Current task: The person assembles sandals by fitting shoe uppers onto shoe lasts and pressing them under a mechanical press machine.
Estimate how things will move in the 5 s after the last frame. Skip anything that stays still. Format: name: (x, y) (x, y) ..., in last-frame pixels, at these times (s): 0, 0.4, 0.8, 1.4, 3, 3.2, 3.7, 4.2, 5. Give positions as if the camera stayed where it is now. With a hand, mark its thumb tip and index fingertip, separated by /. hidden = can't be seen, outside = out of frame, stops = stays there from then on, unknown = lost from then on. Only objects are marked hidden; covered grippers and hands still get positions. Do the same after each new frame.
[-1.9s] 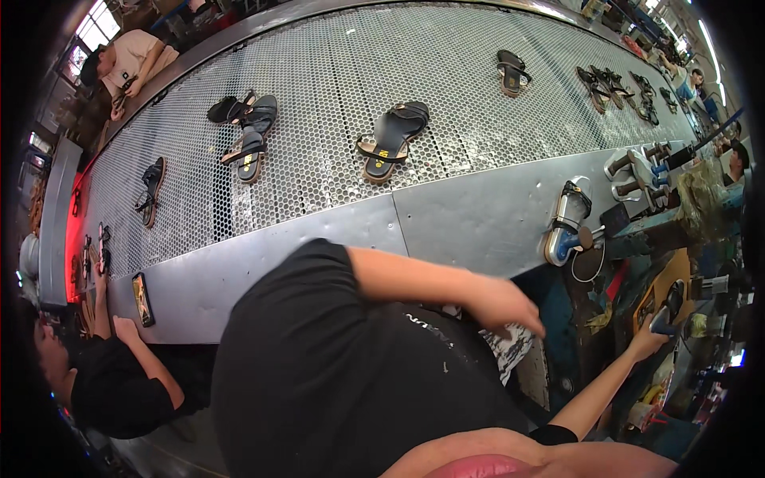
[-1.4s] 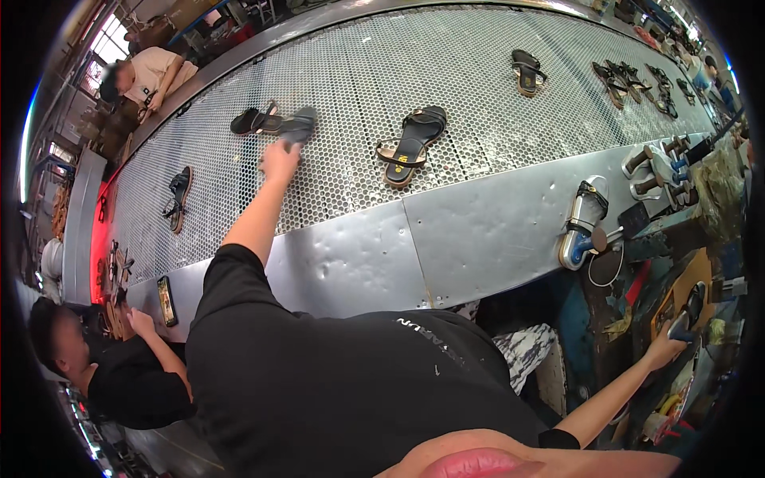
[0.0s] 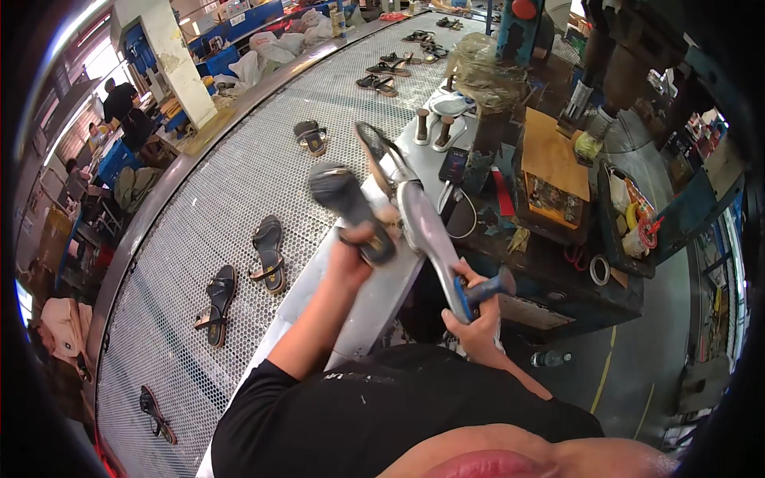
silver shoe last with blue heel and metal post: (440, 249) (477, 261) (572, 185) (574, 163) (326, 284) (321, 309) stops
silver shoe last with blue heel and metal post: (413, 215) (413, 215) (413, 215) (413, 215) (413, 215) (413, 215) (404, 221) (372, 303) (565, 198)
black strappy sandal: (380, 158) (311, 123) stops
black strappy sandal: (409, 203) (409, 203) (409, 203) (409, 203) (409, 203) (409, 203) (406, 204) (332, 184) (288, 155)
black strappy sandal: (351, 213) (449, 233) (569, 174) (569, 151) (254, 192) stops
black strappy sandal: (219, 305) (219, 305) (219, 305) (219, 305) (219, 305) (219, 290) (178, 291) (293, 261) (567, 182)
left hand: (368, 226)/(385, 217) (464, 295)/(454, 256) (389, 281)/(387, 259) (353, 287)/(342, 266) (212, 318)/(196, 308) (235, 311)/(220, 312) (189, 318)/(190, 306) (319, 289)/(332, 267) (278, 231)/(261, 212)
right hand: (447, 313)/(467, 287) (459, 332)/(483, 310) (545, 211)/(572, 199) (577, 174)/(588, 170) (368, 319)/(366, 283) (389, 302)/(391, 272) (410, 253)/(426, 228) (401, 355)/(417, 328) (545, 224)/(575, 202)

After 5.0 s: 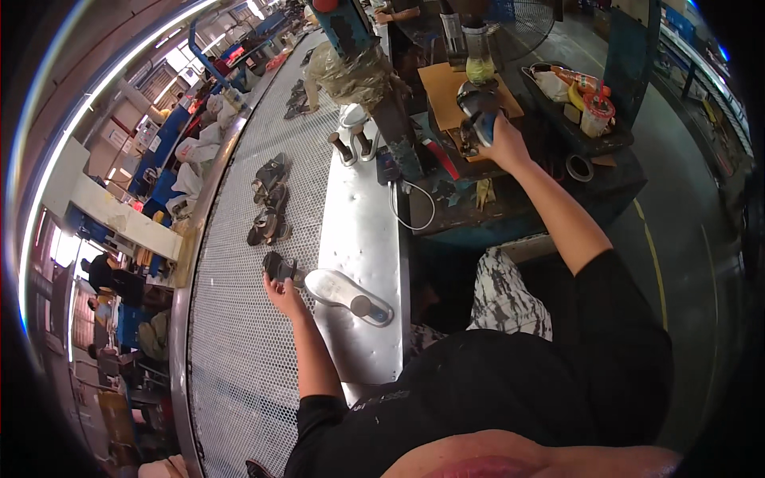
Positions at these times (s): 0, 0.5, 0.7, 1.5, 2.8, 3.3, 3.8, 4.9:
silver shoe last with blue heel and metal post: (480, 114) (488, 87) (483, 85) (481, 98) (404, 263) (486, 118) (492, 91) (484, 108)
black strappy sandal: (280, 269) (288, 269) (286, 306) (294, 296) (381, 265) (479, 106) (467, 88) (467, 98)
black strappy sandal: (477, 100) (474, 84) (469, 83) (467, 93) (248, 227) stops
black strappy sandal: (260, 477) (260, 477) (260, 477) (260, 477) (260, 477) (260, 477) (260, 477) (257, 450)
left hand: (288, 278)/(268, 272) (306, 282)/(301, 283) (280, 319)/(270, 323) (298, 319)/(281, 312) (437, 308)/(415, 275) (303, 358)/(298, 352) (329, 359)/(322, 356) (276, 460)/(278, 471)
right hand: (481, 144)/(494, 111) (484, 103)/(494, 85) (484, 104)/(492, 87) (480, 127)/(496, 101) (441, 329)/(444, 293) (491, 158)/(504, 123) (488, 111)/(509, 87) (487, 138)/(503, 109)

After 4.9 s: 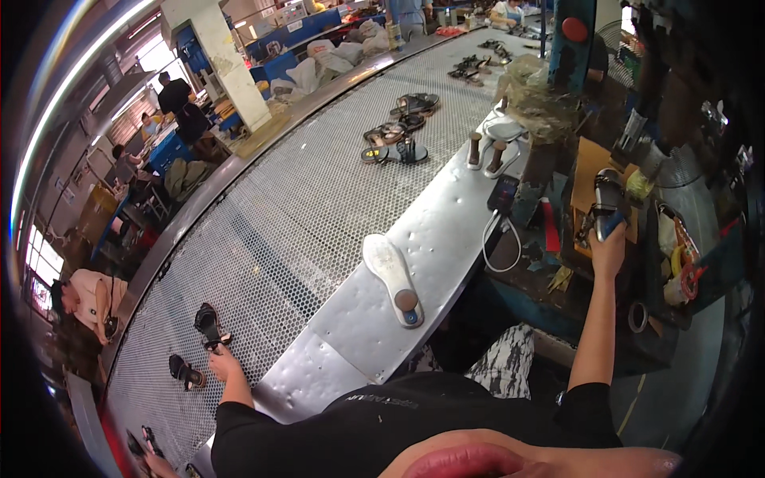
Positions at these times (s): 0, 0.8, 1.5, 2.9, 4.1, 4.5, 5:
silver shoe last with blue heel and metal post: (607, 206) (450, 307) (608, 229) (607, 204) (472, 274) (499, 298) (613, 220)
black strappy sandal: (607, 191) (382, 140) stops
black strappy sandal: (212, 327) (373, 238) (613, 215) (607, 191) (439, 186) (350, 162) (350, 162)
black strappy sandal: (186, 373) (186, 373) (186, 373) (189, 355) (418, 257) (500, 303) (625, 213)
left hand: (219, 347)/(211, 355) (399, 250)/(415, 248) (354, 300)/(347, 280) (203, 353)/(179, 350) (437, 281)/(449, 270) (493, 340)/(490, 297) (322, 306)/(317, 294)
right hand: (595, 232)/(622, 220) (465, 369)/(486, 345) (591, 255)/(617, 241) (593, 229)/(618, 219) (476, 338)/(501, 312) (482, 366)/(505, 346) (595, 250)/(623, 234)

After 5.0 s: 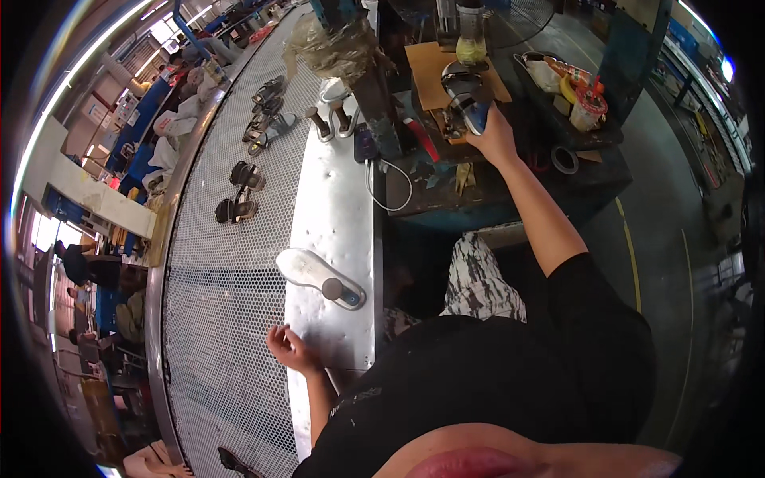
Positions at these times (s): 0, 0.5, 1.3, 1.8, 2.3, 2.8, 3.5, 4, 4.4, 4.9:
silver shoe last with blue heel and metal post: (467, 98) (464, 83) (465, 90) (465, 86) (471, 87) (432, 162) (404, 248) (469, 100) (467, 84) (470, 73)
black strappy sandal: (463, 85) (454, 73) (459, 78) (457, 77) (465, 75) (439, 132) (244, 216) stops
black strappy sandal: (237, 464) (237, 464) (237, 464) (237, 464) (231, 447) (240, 345) (385, 244) (463, 88) (458, 73) (459, 66)
left hand: (287, 333)/(276, 327) (304, 344)/(287, 337) (306, 342)/(289, 333) (244, 410)/(227, 409) (253, 454)/(257, 467) (311, 326)/(315, 305) (440, 306)/(428, 265) (293, 341)/(272, 336) (306, 341)/(284, 334) (311, 336)/(290, 332)
right hand: (469, 133)/(486, 103) (464, 103)/(485, 78) (466, 121)/(487, 93) (466, 107)/(486, 84) (476, 113)/(496, 89) (427, 189)/(447, 156) (434, 296)/(445, 263) (472, 134)/(492, 98) (475, 99)/(493, 79) (473, 92)/(485, 69)

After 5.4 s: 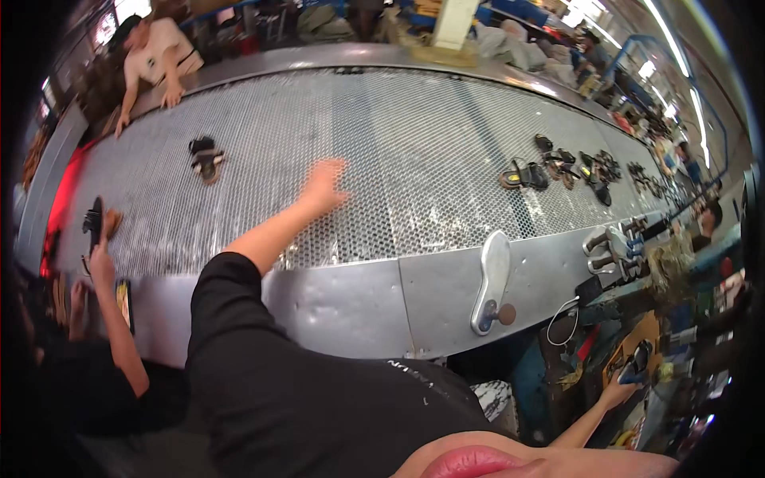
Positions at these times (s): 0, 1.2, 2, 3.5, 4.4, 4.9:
silver shoe last with blue heel and metal post: (491, 282) (491, 282) (488, 318) (633, 377) (645, 373) (638, 385)
silver shoe last with blue heel and metal post: (635, 363) (531, 288) (519, 296) stops
black strappy sandal: (639, 355) (536, 279) (523, 285) stops
black strappy sandal: (206, 159) (394, 188) (404, 194) (646, 368) (652, 360) (645, 372)
left hand: (346, 193)/(345, 164) (336, 203)/(326, 179) (367, 205)/(368, 201) (476, 409)/(497, 401) (473, 418)/(496, 413) (472, 423)/(495, 418)
right hand: (620, 370)/(638, 375) (506, 317)/(533, 309) (479, 344)/(481, 339) (614, 383)/(630, 396) (632, 383)/(647, 393) (619, 393)/(636, 404)

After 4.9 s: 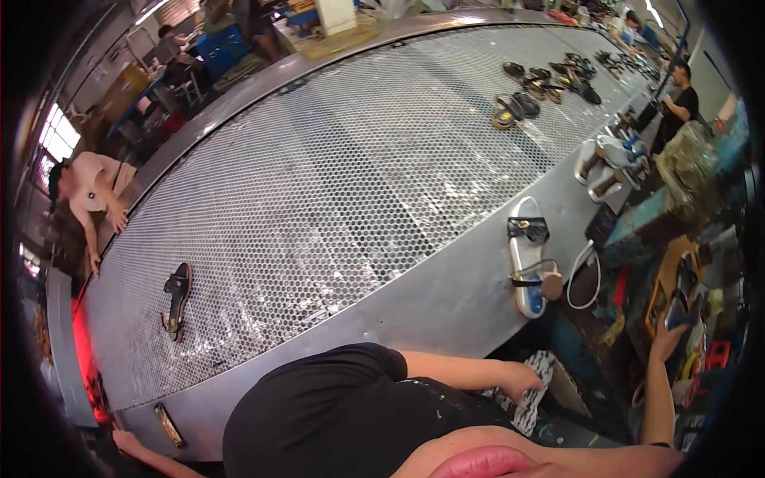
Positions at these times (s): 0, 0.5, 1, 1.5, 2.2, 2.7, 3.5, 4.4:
silver shoe last with blue heel and metal post: (683, 299) (683, 295) (682, 301) (678, 303) (678, 317) (678, 320) (678, 331) (676, 337)
black strappy sandal: (686, 283) (686, 281) (686, 285) (681, 288) (684, 300) (684, 303) (685, 314) (682, 319)
left hand: (516, 403)/(539, 389) (528, 397)/(546, 381) (540, 380)/(551, 368) (529, 358)/(535, 344) (520, 369)/(525, 361) (517, 371)/(522, 364) (505, 384)/(512, 377) (494, 391)/(500, 384)
right hand: (665, 315)/(687, 319) (668, 316)/(687, 318) (667, 320)/(687, 324) (659, 323)/(677, 323) (658, 338)/(681, 346) (658, 339)/(684, 346) (657, 352)/(682, 358) (650, 360)/(676, 367)

